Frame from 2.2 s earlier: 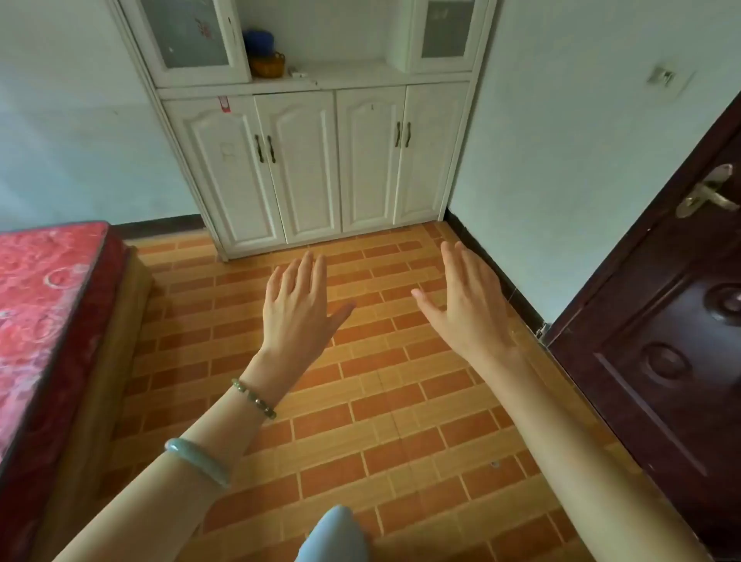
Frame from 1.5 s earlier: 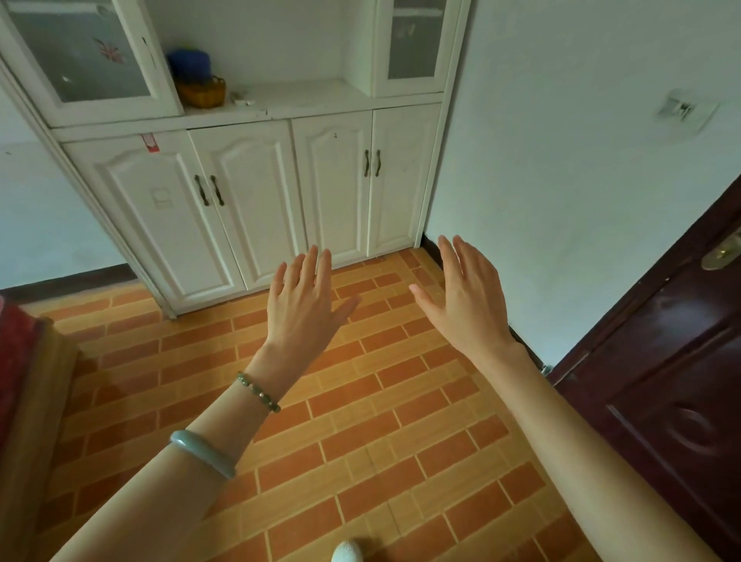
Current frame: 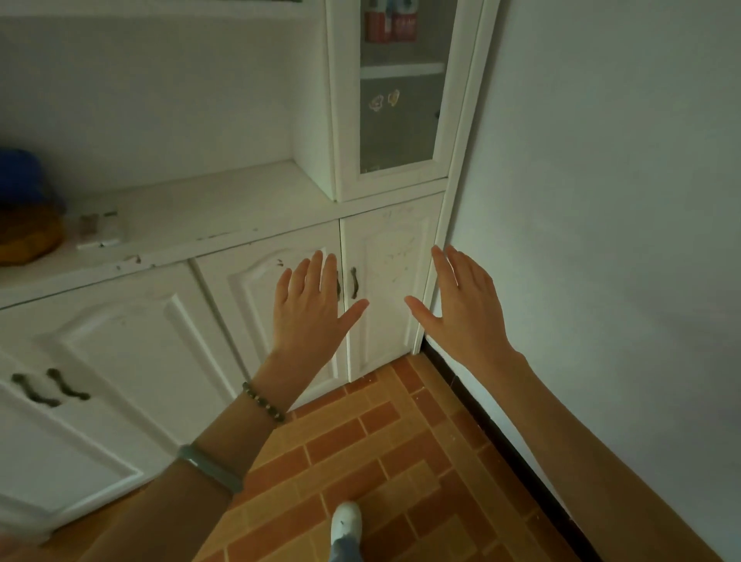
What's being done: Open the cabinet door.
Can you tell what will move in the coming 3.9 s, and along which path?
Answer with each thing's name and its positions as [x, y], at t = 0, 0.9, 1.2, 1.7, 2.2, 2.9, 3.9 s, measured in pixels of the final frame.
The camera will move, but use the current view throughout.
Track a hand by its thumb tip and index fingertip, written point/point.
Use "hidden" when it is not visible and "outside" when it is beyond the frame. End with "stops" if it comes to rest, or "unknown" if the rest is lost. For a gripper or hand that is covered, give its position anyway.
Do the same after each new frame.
white-framed glass cabinet door with stickers: [402, 87] [402, 87] [402, 87] [402, 87] outside outside outside
left hand: [365, 299]/[325, 257] [334, 105]/[302, 72] [329, 12]/outside outside outside outside outside
right hand: [407, 299]/[436, 254] [369, 108]/[390, 80] outside outside outside outside outside

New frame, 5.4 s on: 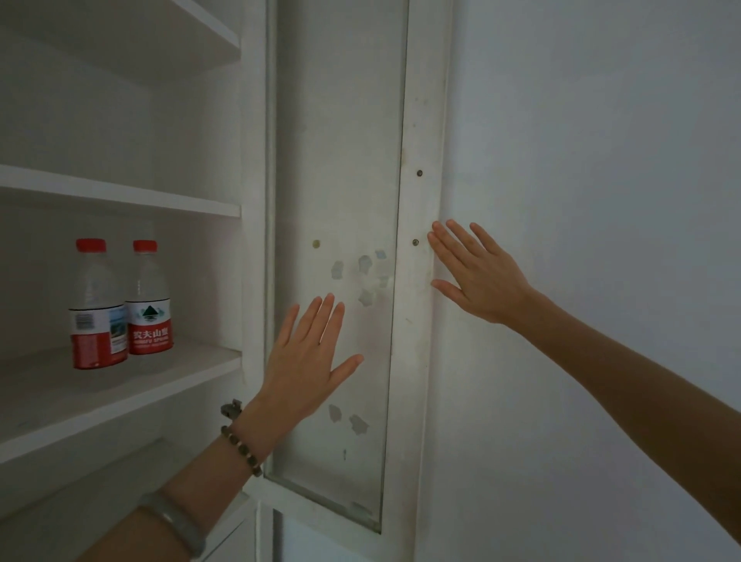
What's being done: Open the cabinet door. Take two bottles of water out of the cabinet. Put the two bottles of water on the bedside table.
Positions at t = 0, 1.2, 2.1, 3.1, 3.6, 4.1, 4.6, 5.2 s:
red-capped water bottle: [97, 313] [97, 313] [98, 306] outside hidden hidden hidden hidden
red-capped water bottle: [148, 305] [148, 305] [150, 299] outside hidden hidden hidden hidden
left hand: [360, 352]/[332, 310] [144, 342]/[94, 302] [128, 326]/[86, 320] outside unknown
right hand: [435, 277]/[439, 235] [184, 325]/[207, 292] [133, 324]/[154, 305] outside unknown

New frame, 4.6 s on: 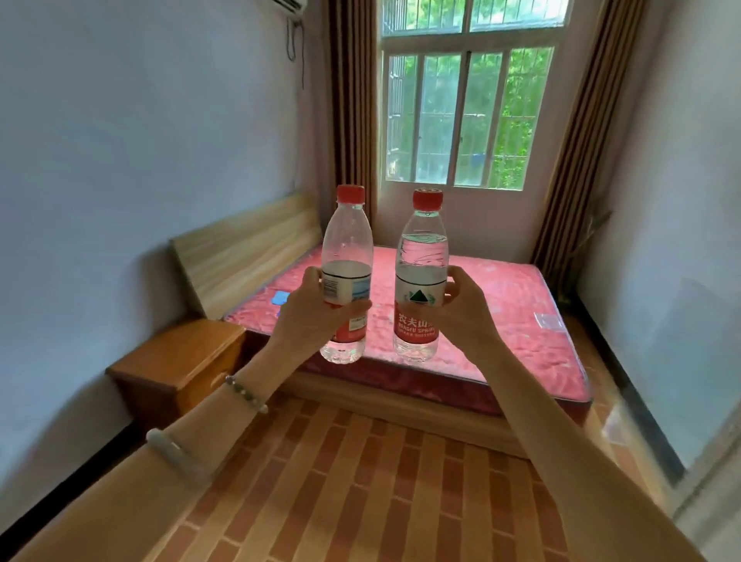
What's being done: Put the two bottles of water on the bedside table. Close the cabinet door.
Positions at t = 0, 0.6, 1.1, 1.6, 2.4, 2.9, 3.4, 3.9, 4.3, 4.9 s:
red-capped water bottle: [346, 275] [286, 233] [230, 217] [190, 210] [159, 248] [161, 295] [160, 330] [162, 331] [161, 318] [161, 318]
red-capped water bottle: [420, 276] [338, 224] [267, 212] [222, 206] [183, 238] [183, 282] [181, 320] [180, 319] [176, 305] [176, 305]
left hand: [367, 299]/[334, 277] [309, 246]/[276, 237] [245, 228]/[220, 218] [204, 222]/[181, 214] [173, 257]/[153, 253] [175, 300]/[154, 297] [175, 333]/[156, 333] [176, 333]/[156, 333] [155, 299]/[131, 294] [108, 266]/[75, 249]
right hand: [400, 306]/[427, 273] [330, 244]/[341, 223] [262, 229]/[270, 213] [220, 222]/[225, 207] [185, 249]/[184, 240] [185, 291]/[183, 283] [184, 329]/[182, 320] [181, 326]/[179, 318] [166, 287]/[162, 276] [118, 252]/[98, 231]

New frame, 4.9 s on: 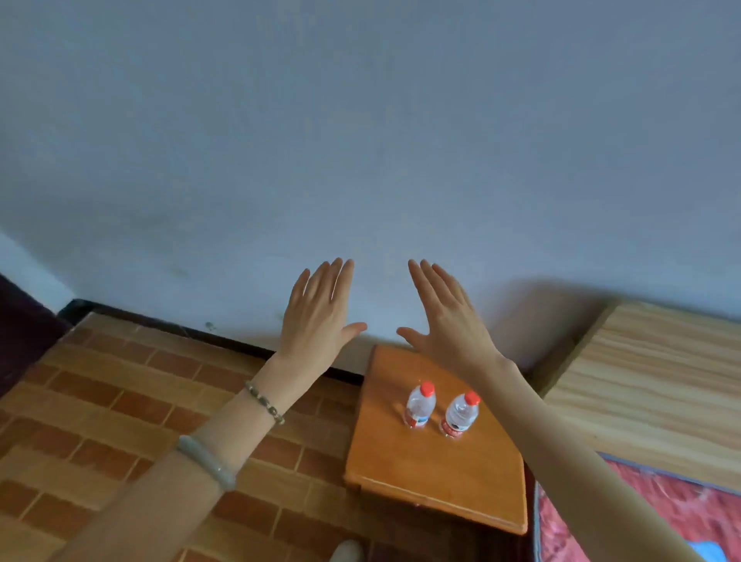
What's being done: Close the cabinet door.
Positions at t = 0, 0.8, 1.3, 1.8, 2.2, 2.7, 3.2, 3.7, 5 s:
left hand: [360, 330]/[344, 264] outside unknown
right hand: [395, 324]/[412, 257] outside unknown

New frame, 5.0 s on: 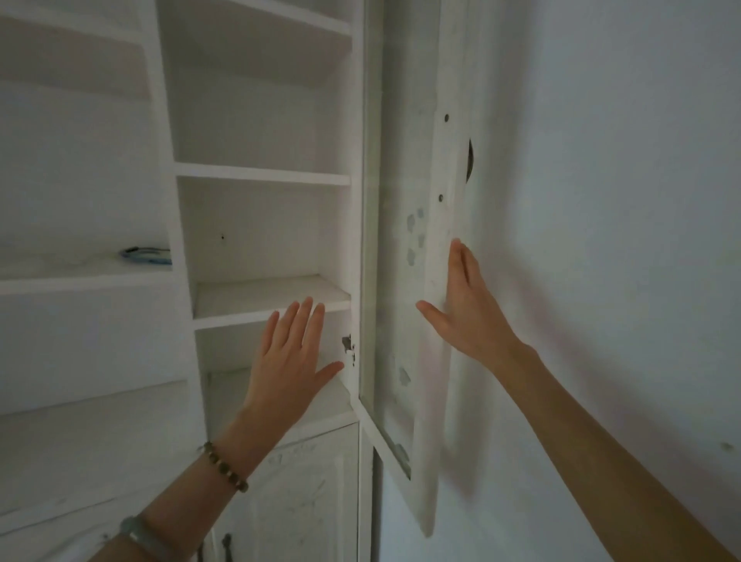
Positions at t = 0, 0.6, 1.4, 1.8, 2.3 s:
white-framed glass cabinet door with stickers: [405, 220] [335, 225] [298, 208] [301, 220] [301, 221]
left hand: [340, 359]/[310, 310] [236, 375]/[198, 327] [162, 354]/[133, 319] [169, 346]/[145, 312] [171, 339]/[145, 305]
right hand: [418, 298]/[458, 237] [290, 312]/[301, 252] [180, 289]/[178, 241] [175, 291]/[176, 236] [173, 292]/[176, 236]

